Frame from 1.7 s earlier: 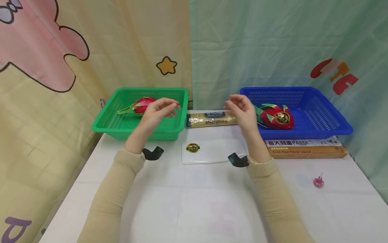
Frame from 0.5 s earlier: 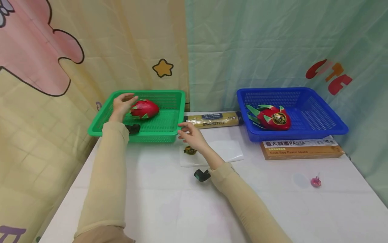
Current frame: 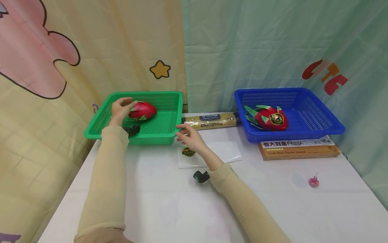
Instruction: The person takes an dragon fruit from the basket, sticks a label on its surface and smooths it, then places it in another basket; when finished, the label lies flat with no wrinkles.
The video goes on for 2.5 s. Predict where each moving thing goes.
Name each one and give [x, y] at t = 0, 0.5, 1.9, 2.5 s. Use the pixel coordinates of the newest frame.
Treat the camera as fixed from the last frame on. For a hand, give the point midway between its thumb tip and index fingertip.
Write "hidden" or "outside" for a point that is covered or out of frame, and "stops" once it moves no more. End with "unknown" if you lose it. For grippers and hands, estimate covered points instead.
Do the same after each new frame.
red dragon fruit: [142, 111] [142, 111] [143, 113] [164, 92]
left hand: [132, 99] [133, 103] [130, 103] [147, 72]
right hand: [174, 130] [175, 130] [175, 130] [187, 117]

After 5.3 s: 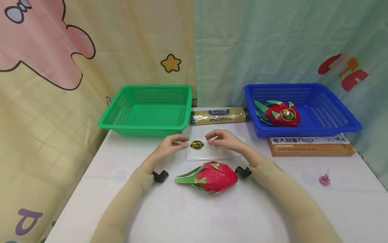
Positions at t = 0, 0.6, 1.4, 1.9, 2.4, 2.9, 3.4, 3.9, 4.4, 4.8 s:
round black and gold label: [197, 144] [197, 145] [196, 146] [200, 139] [226, 170] [227, 176] [223, 168] stops
left hand: [186, 142] [189, 148] [189, 148] [189, 148] [206, 169] [214, 174] [210, 168] stops
right hand: [207, 140] [198, 146] [198, 144] [204, 137] [226, 163] [228, 171] [224, 164] [224, 166] [222, 162] [216, 163]

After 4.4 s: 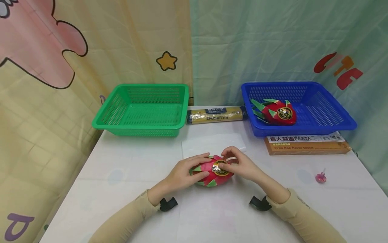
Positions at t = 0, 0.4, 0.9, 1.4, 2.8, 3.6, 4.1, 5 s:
left hand: [209, 169] [209, 168] [216, 161] [216, 164] [211, 157] [212, 158] [214, 161] [214, 162]

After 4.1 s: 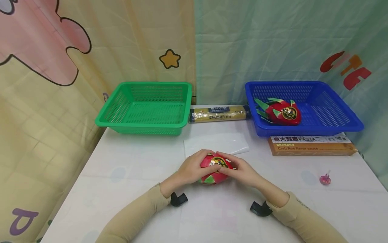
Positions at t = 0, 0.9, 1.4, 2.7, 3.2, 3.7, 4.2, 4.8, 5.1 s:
red dragon fruit: [215, 168] [214, 168] [213, 168] [214, 173] [218, 174] [234, 160] [295, 108] [329, 94] [322, 102]
round black and gold label: [218, 163] [218, 162] [219, 165] [220, 173] [223, 173] [246, 163] [311, 116] [337, 97] [328, 104]
left hand: [217, 161] [217, 162] [213, 159] [216, 163] [217, 164] [222, 142] [234, 111] [260, 124] [259, 124]
right hand: [217, 161] [217, 159] [219, 159] [221, 165] [216, 171] [239, 158] [307, 109] [337, 90] [330, 97]

